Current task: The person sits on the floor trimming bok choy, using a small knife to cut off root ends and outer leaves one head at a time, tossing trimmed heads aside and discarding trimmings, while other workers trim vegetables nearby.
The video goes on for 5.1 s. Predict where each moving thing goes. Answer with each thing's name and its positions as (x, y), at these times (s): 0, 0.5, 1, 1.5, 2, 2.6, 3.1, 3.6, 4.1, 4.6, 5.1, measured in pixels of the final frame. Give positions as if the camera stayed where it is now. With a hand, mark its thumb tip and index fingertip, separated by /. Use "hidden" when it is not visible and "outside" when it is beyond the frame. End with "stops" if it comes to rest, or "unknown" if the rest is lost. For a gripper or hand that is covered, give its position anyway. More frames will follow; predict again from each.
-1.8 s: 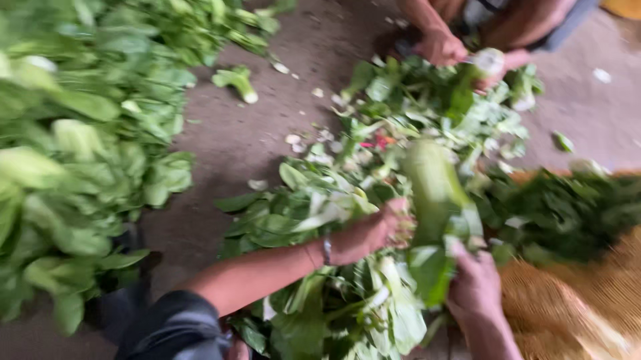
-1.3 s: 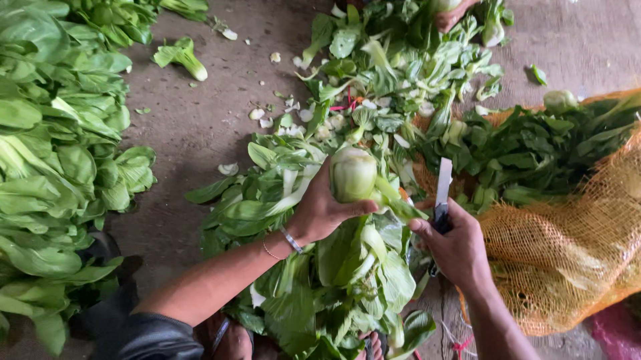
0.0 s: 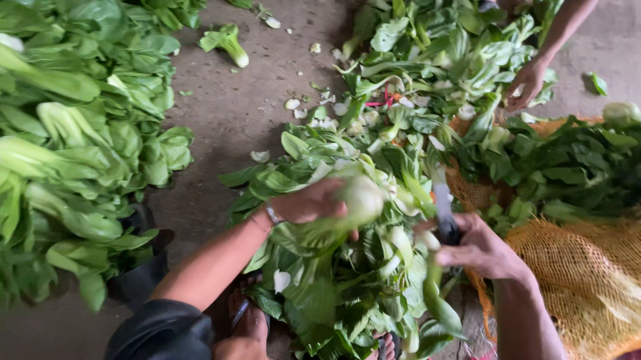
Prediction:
small black-handled knife: (445, 212) (390, 222) (426, 199) (444, 195) (445, 190) (435, 227) (395, 234) (380, 251) (398, 239) (416, 233) (448, 239)
bok choy head with pale round base: (351, 205) (366, 204) (370, 243) (395, 223) (394, 228) (386, 225) (367, 213) (368, 232) (366, 242) (385, 228) (393, 256)
left hand: (343, 218)/(379, 202) (372, 241)/(373, 198) (370, 277)/(380, 225) (387, 246)/(402, 198) (384, 209)/(408, 215) (379, 248)/(391, 207) (369, 249)/(385, 208) (365, 270)/(385, 228) (362, 277)/(384, 239) (383, 243)/(380, 212) (377, 233)/(382, 191)
right hand: (428, 251)/(419, 226) (400, 233)/(410, 215) (438, 208)/(444, 215) (421, 207)/(416, 188) (429, 196)/(411, 197) (418, 248)/(419, 223) (403, 239)/(414, 222) (383, 258)/(411, 245) (407, 239)/(435, 236) (381, 261)/(391, 222) (410, 272)/(409, 219)

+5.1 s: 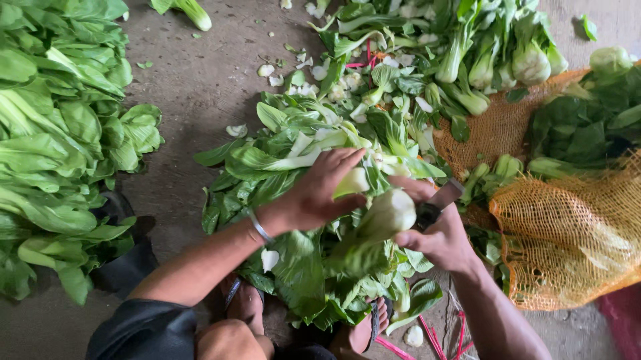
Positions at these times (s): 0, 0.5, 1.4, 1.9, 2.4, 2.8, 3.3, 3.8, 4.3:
small black-handled knife: (437, 203) (456, 163) hidden hidden (581, 187) (446, 192) (432, 189) (384, 186) (379, 190)
bok choy head with pale round base: (381, 225) (238, 94) hidden hidden hidden hidden hidden hidden hidden
plump bok choy head: hidden hidden (509, 183) (510, 180) (503, 181) (368, 163) (376, 177) (360, 159) (358, 174)
left hand: (362, 203)/(367, 158) (250, 116)/(252, 114) (196, 123)/(196, 111) (250, 151)/(248, 145) (319, 168)/(322, 153) (369, 167)/(396, 139) (376, 225)/(372, 138) (372, 202)/(355, 138) (365, 223)/(362, 161)
right hand: (398, 240)/(396, 185) (426, 176)/(439, 150) (505, 231)/(532, 216) (506, 175)/(533, 194) (543, 196)/(535, 186) (422, 217)/(420, 192) (384, 205)/(403, 178) (382, 195)/(412, 180) (378, 198)/(411, 191)

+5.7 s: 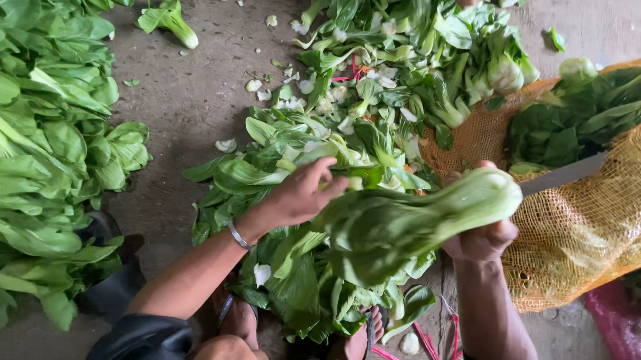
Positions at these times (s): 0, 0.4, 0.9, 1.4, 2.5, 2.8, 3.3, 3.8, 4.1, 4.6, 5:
small black-handled knife: (546, 180) (466, 173) (433, 176) (400, 209) (356, 235) (355, 242) (382, 207) (390, 207) (477, 185) (465, 177) (451, 167)
plump bok choy head: (441, 215) (399, 196) (345, 179) (368, 205) (340, 218) (339, 228) (337, 248) (351, 232) (407, 232) (407, 221) (319, 162)
left hand: (342, 174)/(332, 153) (378, 262)/(386, 199) (353, 226)/(343, 186) (373, 248)/(370, 175) (347, 256)/(354, 228) (340, 258)/(346, 229) (341, 273)/(336, 258) (349, 232)/(354, 215) (355, 203)/(339, 169) (373, 260)/(395, 233) (329, 213)/(331, 191)
right hand: (490, 228)/(472, 166) (432, 190)/(423, 169) (406, 182)/(404, 166) (369, 225)/(379, 206) (356, 244)/(385, 228) (359, 252)/(390, 237) (389, 215)/(409, 224) (363, 241)/(364, 215) (448, 199)/(428, 194) (449, 194)/(420, 187) (431, 178)/(424, 172)

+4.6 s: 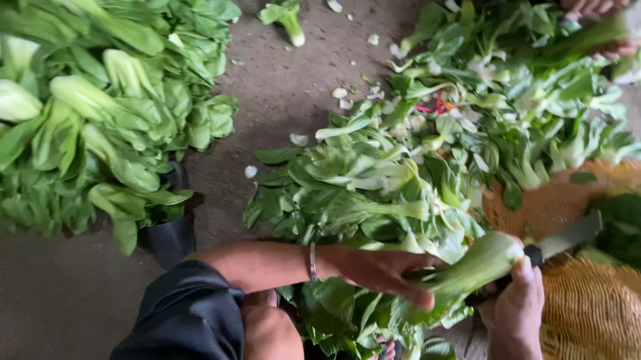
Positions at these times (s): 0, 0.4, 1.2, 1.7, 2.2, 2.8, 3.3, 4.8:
small black-handled knife: (546, 248) (525, 232) (519, 242) (554, 294) (526, 254) (492, 260) (465, 233) (462, 236)
plump bok choy head: (469, 272) (394, 185) hidden hidden hidden hidden hidden hidden
small slender bok choy head: hidden hidden hidden (523, 262) (518, 236) (421, 201) (425, 220) (400, 244)
left hand: (429, 299)/(449, 279) (390, 237)/(395, 216) (298, 28)/(290, 41) (331, 161)/(330, 134) (360, 185)/(361, 157) (433, 229)/(423, 195) (423, 241)/(428, 204) (397, 270)/(405, 249)
right hand: (523, 259)/(489, 242) (498, 236)/(492, 227) (495, 239)/(491, 239) (554, 305)/(560, 298) (501, 243)/(502, 237) (444, 251)/(463, 230) (431, 240)/(446, 214) (471, 243)/(476, 250)

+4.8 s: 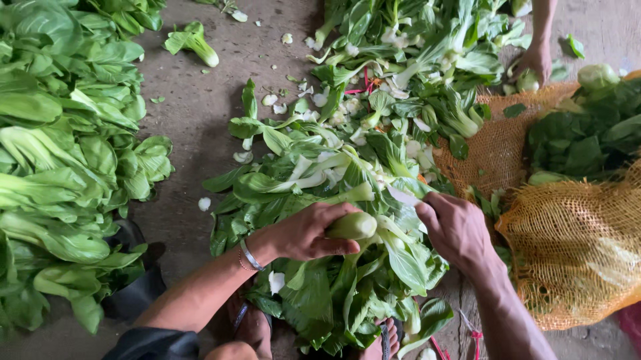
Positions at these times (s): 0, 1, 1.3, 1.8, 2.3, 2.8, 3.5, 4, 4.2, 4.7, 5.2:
small black-handled knife: (411, 200) (452, 200) (492, 217) (502, 202) (577, 227) (558, 198) (613, 191) (614, 174) outside (501, 229) (412, 191)
bok choy head with long dark leaves: hidden hidden hidden hidden hidden hidden (557, 201) (517, 207) (487, 203) (371, 208) (330, 227)
large thick bok choy head: hidden hidden hidden hidden hidden hidden hidden hidden hidden (399, 187) (369, 212)
orange mesh sack: (573, 248) (573, 248) (573, 248) outside outside outside outside (557, 239) stops
left hand: (355, 253)/(360, 230) (123, 16)/(100, 27) (284, 147)/(249, 111) (273, 172)/(253, 134) (268, 176)/(254, 140) (271, 183)/(261, 152) (268, 193)/(260, 165) (341, 202)/(337, 177) (392, 245)/(382, 211) (317, 195)/(371, 205) (347, 226)/(341, 213)
right hand: (417, 204)/(428, 208) (440, 210)/(444, 207) (494, 223)/(498, 225) (520, 204)/(519, 198) (544, 245)/(593, 236) (547, 219)/(564, 213) (607, 205)/(618, 202) (566, 203)/(608, 200) (559, 191)/(614, 188) (440, 247)/(471, 250) (381, 203)/(402, 187)

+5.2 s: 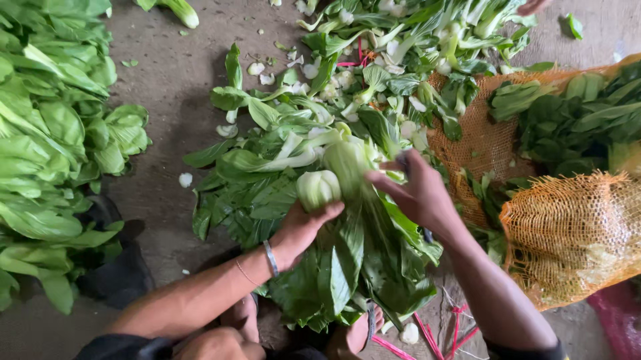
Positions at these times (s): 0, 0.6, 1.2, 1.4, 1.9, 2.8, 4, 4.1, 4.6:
small black-handled knife: (406, 170) (383, 146) (487, 105) (514, 107) (549, 106) (461, 108) (439, 105) (431, 116) (407, 146)
bok choy head with long dark leaves: (319, 205) (314, 216) (323, 227) stops
large thick bok choy head: (361, 190) (355, 192) (432, 152) (442, 130) (433, 119) (373, 112) (390, 104) (383, 105) (356, 106)
left hand: (337, 205)/(331, 191) (319, 208)/(324, 169) (390, 133)/(410, 110) (444, 135)/(461, 83) (408, 167)/(437, 92) (393, 111)/(408, 57) (376, 160)/(387, 75) (369, 161)/(383, 82) (357, 154)/(368, 91)
right hand: (374, 181)/(395, 165) (353, 180)/(389, 161) (468, 148)/(446, 118) (480, 133)/(475, 104) (460, 155)/(512, 119) (414, 108)/(450, 104) (387, 141)/(435, 114) (395, 156)/(432, 123) (403, 158)/(429, 144)

